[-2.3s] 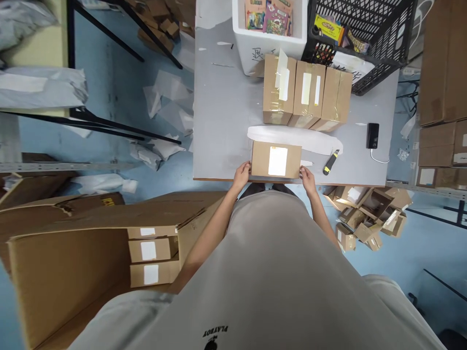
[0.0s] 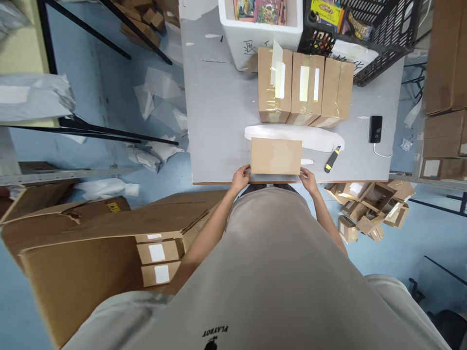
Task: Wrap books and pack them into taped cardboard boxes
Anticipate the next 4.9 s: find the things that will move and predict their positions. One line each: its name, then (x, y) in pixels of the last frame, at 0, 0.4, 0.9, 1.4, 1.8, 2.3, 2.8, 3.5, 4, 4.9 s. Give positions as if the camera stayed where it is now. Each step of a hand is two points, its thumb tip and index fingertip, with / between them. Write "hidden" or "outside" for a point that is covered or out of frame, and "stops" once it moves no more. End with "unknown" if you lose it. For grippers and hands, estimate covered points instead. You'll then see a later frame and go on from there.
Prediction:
small taped cardboard box: (276, 157) (277, 157) (277, 158) (277, 154) (274, 157) (294, 153) (293, 151) (297, 155) (277, 151) (302, 157)
left hand: (252, 171)/(253, 164) (252, 163)/(250, 159) (247, 164)/(247, 157) unknown
right hand: (297, 170)/(296, 167) (301, 162)/(299, 161) (303, 163)/(302, 160) (296, 168)/(296, 163) (295, 161)/(294, 158) (317, 158)/(319, 156) (305, 156)/(305, 147) (322, 157)/(321, 152) (301, 157)/(300, 153) (310, 161)/(301, 162)

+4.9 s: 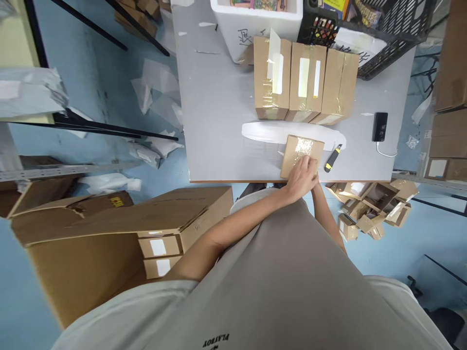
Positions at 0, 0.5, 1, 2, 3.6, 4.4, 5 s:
small taped cardboard box: (301, 157) (273, 152) (261, 149) (259, 159) (262, 159) (273, 162) (274, 162)
yellow and black utility knife: (333, 157) (333, 157) (333, 157) (333, 157) (297, 144) (288, 161) (254, 167)
row of three taped cardboard boxes: (306, 81) (306, 81) (306, 81) (304, 87) (261, 80) stops
left hand: (314, 173)/(317, 166) (251, 161)/(252, 148) (246, 159)/(250, 158) (267, 99)/(261, 89) (235, 129)/(243, 143) (260, 170)/(256, 154) (261, 172)/(258, 154)
right hand: (310, 161)/(300, 162) (293, 159)/(291, 161) (234, 179)/(237, 161) (336, 108)/(342, 107) (290, 146)/(294, 147) (293, 163)/(294, 154) (266, 169)/(266, 164)

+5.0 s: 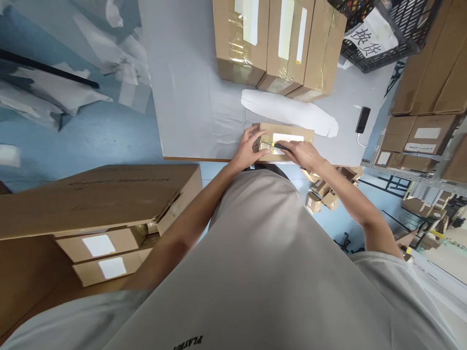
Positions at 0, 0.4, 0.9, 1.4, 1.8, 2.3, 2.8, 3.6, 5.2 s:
small taped cardboard box: (285, 143) (285, 142) (284, 142) (282, 143) (280, 144) (263, 143) (295, 138) stops
yellow and black utility knife: (282, 147) (281, 146) (283, 146) (318, 147) (327, 153) (306, 146) (325, 136) (291, 155) (331, 146)
left hand: (272, 152)/(267, 132) (272, 152)/(267, 133) (270, 151)/(264, 132) (269, 149)/(259, 131) (268, 147)/(255, 130) (237, 140)/(223, 126) unknown
right hand: (282, 150)/(277, 144) (283, 150)/(278, 145) (285, 148)/(282, 145) (323, 148)/(316, 146) (328, 154)/(325, 153) (296, 143)/(297, 151) (319, 138)/(316, 139) (292, 164)/(290, 143) (327, 154)/(331, 141)

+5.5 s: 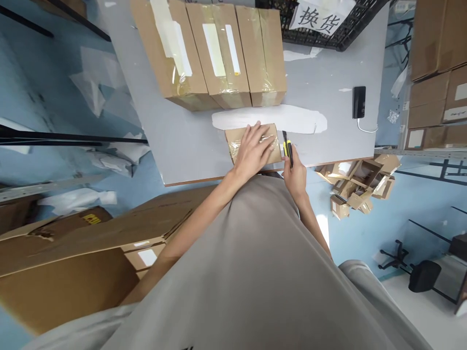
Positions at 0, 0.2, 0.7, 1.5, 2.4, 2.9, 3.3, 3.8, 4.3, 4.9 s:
yellow and black utility knife: (287, 150) (285, 151) (282, 152) (290, 167) (291, 140) (245, 153) (244, 151) (241, 150) (264, 148) (309, 135)
left hand: (273, 146)/(274, 137) (276, 149)/(278, 141) (274, 149)/(277, 141) (269, 151)/(273, 142) (233, 157)/(225, 141) (235, 160)/(231, 140) (236, 161)/(232, 140) (237, 160)/(232, 139) (232, 159)/(229, 139) (226, 155)/(219, 139)
right hand: (287, 159)/(289, 142) (286, 161)/(287, 145) (283, 164)/(285, 146) (290, 175)/(294, 164) (287, 143)/(288, 147) (247, 157)/(248, 151) (242, 154)/(246, 149) (244, 151)/(244, 147) (270, 148)/(271, 149) (301, 138)/(303, 140)

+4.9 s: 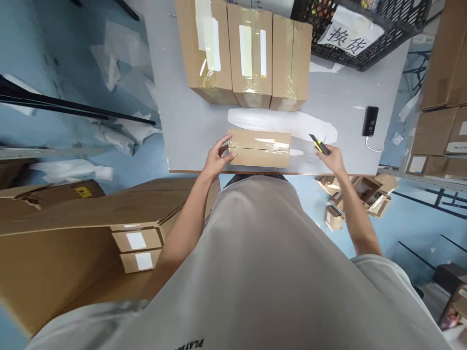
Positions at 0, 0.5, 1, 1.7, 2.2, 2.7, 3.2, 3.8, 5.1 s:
small taped cardboard box: (259, 149) (249, 150) (272, 150) (269, 150) stops
yellow and black utility knife: (320, 146) (290, 152) (302, 142) (258, 167) (258, 167) (254, 165) (258, 168) (254, 166) (295, 157)
left hand: (238, 152)/(233, 135) (219, 152)/(215, 138) unknown
right hand: (312, 148)/(313, 149) (281, 149)/(283, 153) (293, 144)/(296, 149) (258, 175)/(260, 160) (257, 175)/(260, 161) (256, 173)/(258, 159) (259, 176)/(259, 162) (256, 173)/(255, 161) (295, 163)/(297, 148)

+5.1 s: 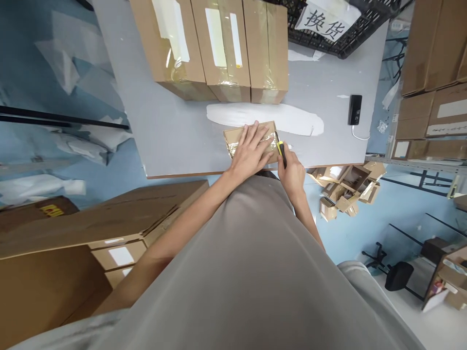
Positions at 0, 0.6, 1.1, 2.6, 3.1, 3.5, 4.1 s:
yellow and black utility knife: (281, 151) (281, 152) (298, 166) (241, 149) (240, 148) (239, 148) (291, 147)
left hand: (276, 155)/(278, 139) (277, 164)/(278, 139) (271, 167)/(272, 139) (233, 158)/(228, 136) (231, 158)/(228, 135) (230, 157)/(228, 135) (229, 155)/(223, 136)
right hand: (281, 157)/(283, 142) (283, 165)/(287, 147) (291, 169)/(293, 164) (240, 154)/(240, 145) (242, 150)/(240, 144) (247, 149)/(242, 144) (296, 151)/(293, 148)

